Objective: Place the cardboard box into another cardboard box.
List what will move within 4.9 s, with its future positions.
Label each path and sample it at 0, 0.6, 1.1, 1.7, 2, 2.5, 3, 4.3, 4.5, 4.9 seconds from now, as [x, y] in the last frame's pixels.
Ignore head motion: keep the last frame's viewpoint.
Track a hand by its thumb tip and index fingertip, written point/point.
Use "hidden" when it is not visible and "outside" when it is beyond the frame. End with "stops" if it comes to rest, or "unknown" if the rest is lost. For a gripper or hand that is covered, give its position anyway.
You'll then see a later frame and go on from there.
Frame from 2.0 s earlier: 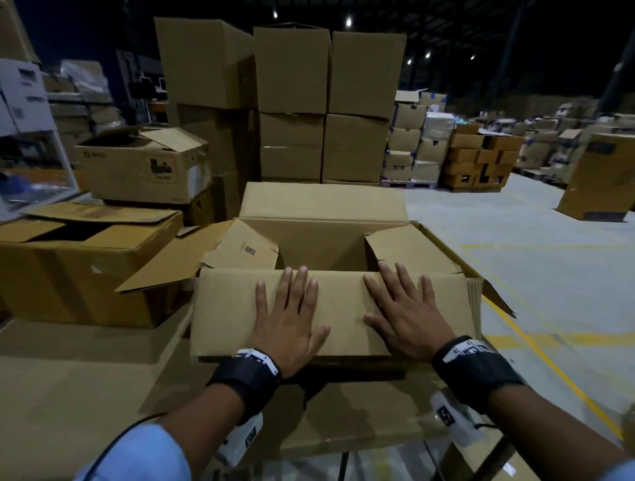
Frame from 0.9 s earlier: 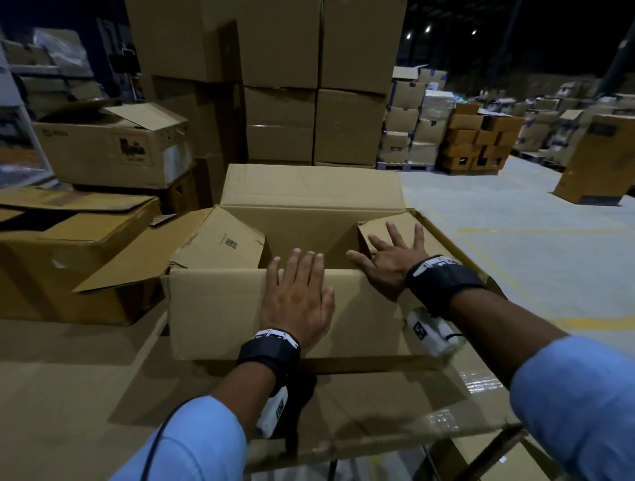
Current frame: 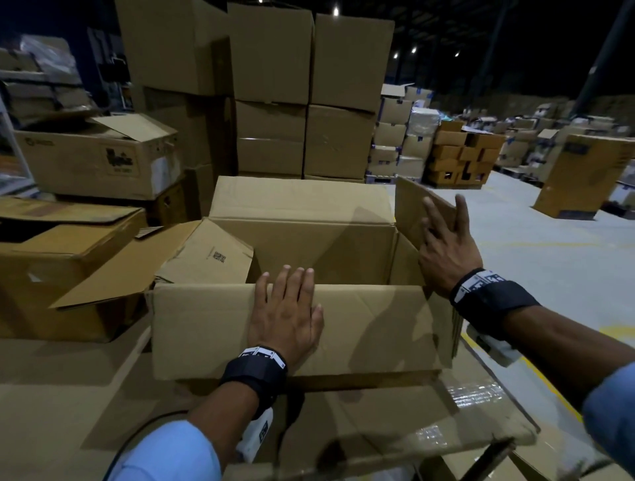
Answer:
left hand: [316, 306]/[304, 274] [326, 306]/[311, 281] [325, 306]/[312, 277] [326, 306]/[312, 277] [327, 306]/[313, 280] [343, 307]/[327, 282] [346, 309]/[331, 279] [347, 313]/[334, 277] [329, 321]/[313, 281] [251, 286]/[244, 260]
right hand: [421, 251]/[422, 235] [426, 266]/[431, 251] [419, 273]/[419, 254] [427, 266]/[426, 267] [423, 275]/[421, 271] [425, 272]/[414, 264] [426, 278]/[411, 261] [384, 279]/[381, 261] [353, 295]/[353, 268] [291, 306]/[296, 276]

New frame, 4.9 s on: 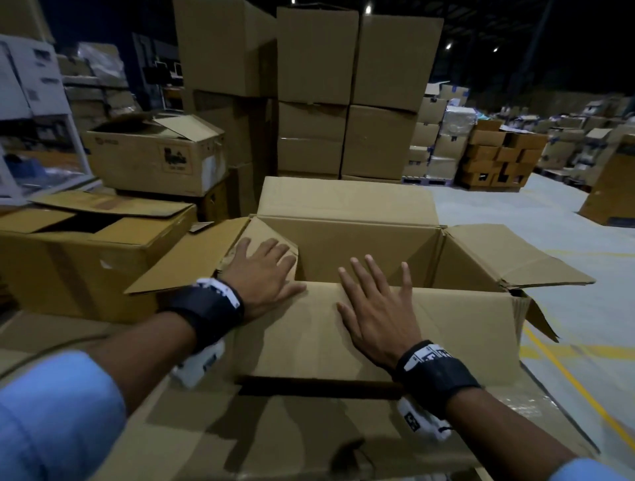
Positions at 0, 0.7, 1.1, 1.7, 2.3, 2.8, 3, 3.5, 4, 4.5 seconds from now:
large tan cardboard box: [352, 286] [366, 302] [363, 300] [369, 296] [371, 296] [375, 296] [373, 297] [371, 294] [364, 292] [362, 291]
left hand: [305, 282]/[295, 257] [302, 282]/[312, 272] [307, 281]/[303, 274] [258, 231]/[258, 227] [238, 263]/[246, 240] [234, 259]/[251, 239] [243, 255]/[248, 248] [250, 240]/[251, 240] [269, 287]/[265, 272] [271, 283]/[269, 262]
right hand: [343, 303]/[345, 275] [332, 312]/[346, 278] [331, 310]/[347, 277] [331, 311]/[346, 280] [313, 316]/[328, 281] [308, 317]/[327, 283] [308, 317]/[325, 284] [310, 318]/[325, 283] [316, 313]/[325, 282] [312, 307]/[325, 283]

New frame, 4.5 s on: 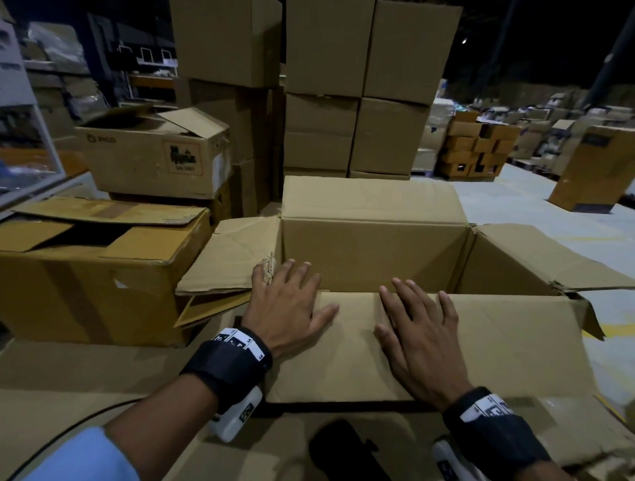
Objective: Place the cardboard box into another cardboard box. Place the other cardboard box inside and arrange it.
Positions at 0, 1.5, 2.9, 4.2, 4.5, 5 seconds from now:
yellow-brown cardboard box: [99, 270] [99, 270] [109, 270] [65, 136] [268, 157] [398, 195]
left hand: [335, 301]/[317, 274] [93, 278]/[90, 225] [30, 308]/[27, 242] outside [160, 198]/[119, 75] [319, 220]/[326, 136]
right hand: [380, 324]/[383, 296] [83, 267]/[121, 205] [111, 299]/[121, 248] [83, 174]/[81, 81] [330, 194]/[362, 94] [472, 229]/[514, 153]

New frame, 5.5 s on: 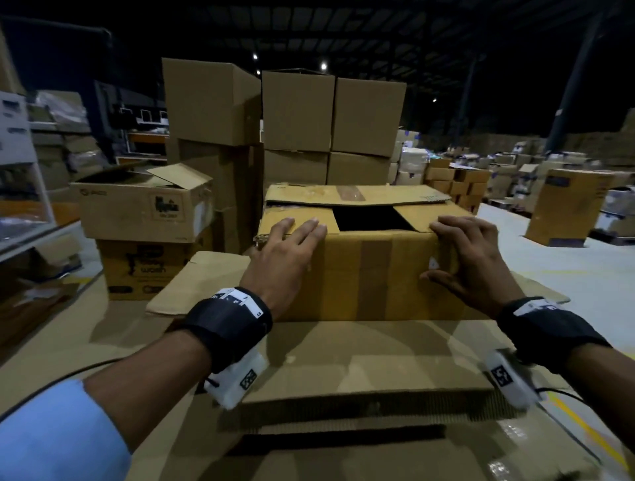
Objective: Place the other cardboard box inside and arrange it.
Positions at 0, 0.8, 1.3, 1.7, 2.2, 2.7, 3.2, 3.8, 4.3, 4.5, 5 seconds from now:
yellow-brown cardboard box: [365, 256] [375, 297] [376, 296] [380, 297] [386, 298] [383, 294] [363, 285] [352, 291] stops
left hand: [297, 260]/[321, 221] [348, 338]/[332, 294] [348, 343]/[335, 296] [358, 340]/[337, 297] [348, 311]/[334, 272] [336, 278]/[334, 248] [334, 270]/[340, 238] [324, 255]/[315, 240] [317, 258]/[316, 246] stops
right hand: [425, 276]/[436, 226] [433, 312]/[422, 299] [438, 315]/[427, 298] [435, 322]/[427, 299] [428, 316]/[413, 288] [398, 276]/[378, 265] [377, 264]/[357, 233] [353, 266]/[346, 241] [354, 269]/[345, 246] [353, 273]/[344, 247] [360, 264]/[346, 246]

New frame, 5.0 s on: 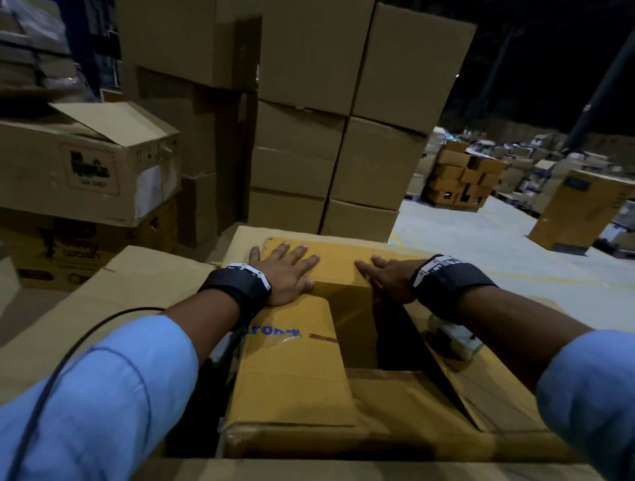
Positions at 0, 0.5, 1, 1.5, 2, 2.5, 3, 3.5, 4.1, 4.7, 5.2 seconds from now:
yellow-brown cardboard box: [365, 352] [363, 355] [407, 372] [403, 371] [418, 376] [435, 381] [418, 381] [413, 380] [390, 384] [370, 378] [369, 375]
left hand: [313, 281]/[317, 255] [345, 311]/[339, 280] [470, 391]/[443, 337] [488, 405]/[458, 347] [489, 406]/[455, 351] [446, 387]/[408, 352] [363, 389]/[341, 367] [286, 381]/[244, 359] [305, 428]/[272, 361] [306, 447]/[283, 346] [306, 452]/[281, 344]
right hand: [377, 297]/[358, 263] [397, 354]/[398, 344] [488, 347]/[485, 333] [550, 391]/[527, 363] [547, 397]/[526, 352] [547, 419]/[497, 367] [486, 427]/[441, 373] [441, 458]/[398, 395] [414, 472]/[378, 393] [384, 382]/[377, 362] [387, 380]/[384, 337]

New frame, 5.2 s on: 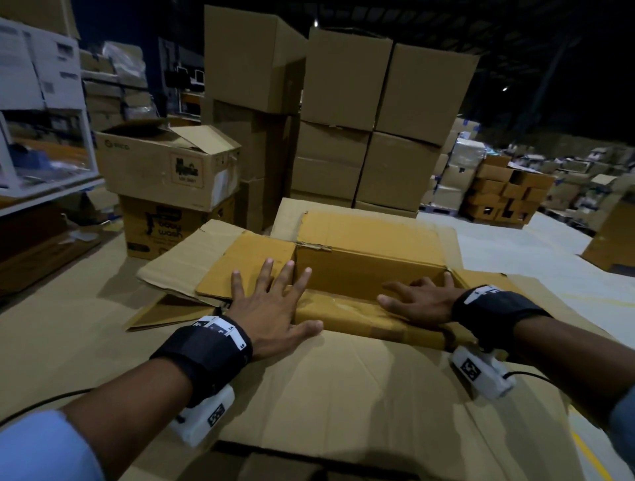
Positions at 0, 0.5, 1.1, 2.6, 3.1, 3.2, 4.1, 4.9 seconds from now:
yellow-brown cardboard box: [365, 295] [375, 293] [380, 309] [376, 320] [380, 319] [380, 319] [396, 325] [414, 328]
left hand: [321, 324]/[309, 270] [346, 313]/[340, 242] [420, 309]/[369, 330] [375, 370]/[362, 316] [408, 360]/[385, 321] [405, 361]/[383, 323] [419, 368]/[391, 315] [416, 287]/[394, 244]
right hand: [376, 296]/[382, 283] [410, 281]/[420, 246] [461, 357]/[446, 322] [461, 357]/[454, 318] [491, 322]/[486, 306] [489, 321]/[487, 305] [472, 317]/[466, 320] [450, 281]/[438, 263]

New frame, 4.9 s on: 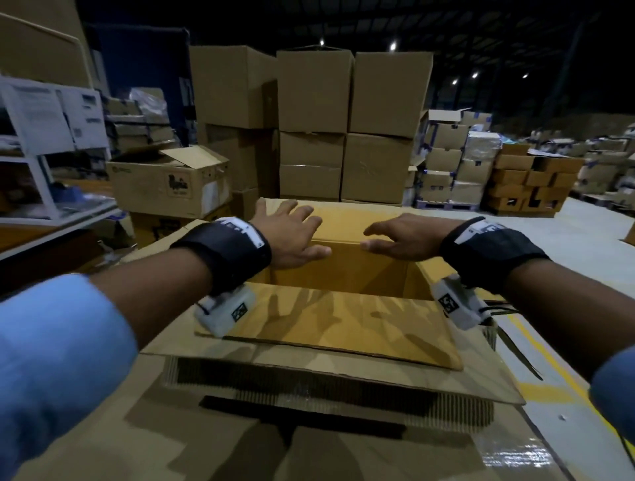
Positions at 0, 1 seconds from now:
left hand: [328, 251]/[319, 220] [310, 264]/[318, 231]
right hand: [361, 245]/[365, 235] [345, 269]/[340, 232]

